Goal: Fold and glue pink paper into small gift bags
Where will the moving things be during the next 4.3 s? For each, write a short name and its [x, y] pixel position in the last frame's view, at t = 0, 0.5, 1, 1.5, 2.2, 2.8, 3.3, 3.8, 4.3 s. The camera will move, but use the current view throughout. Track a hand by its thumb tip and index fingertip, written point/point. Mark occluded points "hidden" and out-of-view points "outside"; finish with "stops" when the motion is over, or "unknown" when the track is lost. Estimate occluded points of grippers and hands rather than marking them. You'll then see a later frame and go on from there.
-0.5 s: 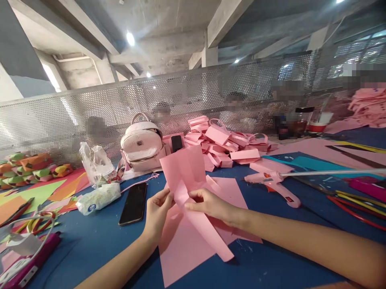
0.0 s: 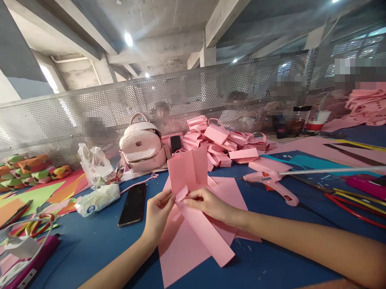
creased pink paper sheet: [193, 199] [193, 201] [192, 204] [194, 206] [202, 217] [203, 212] [204, 212] [187, 190] [189, 196]
left hand: [178, 194]/[177, 185] [178, 196]/[179, 185] [177, 195]/[177, 186] [180, 196]/[179, 186] [181, 196]/[183, 191] [182, 197]/[185, 188] [186, 199]/[192, 195] [171, 190]/[168, 194] [181, 200]/[175, 195]
right hand: [182, 200]/[190, 211] [183, 198]/[195, 207] [182, 201]/[191, 210] [185, 193]/[201, 202] [187, 198]/[185, 204] [187, 198]/[185, 203] [190, 195]/[192, 197] [202, 210]/[201, 213] [207, 224]/[207, 213]

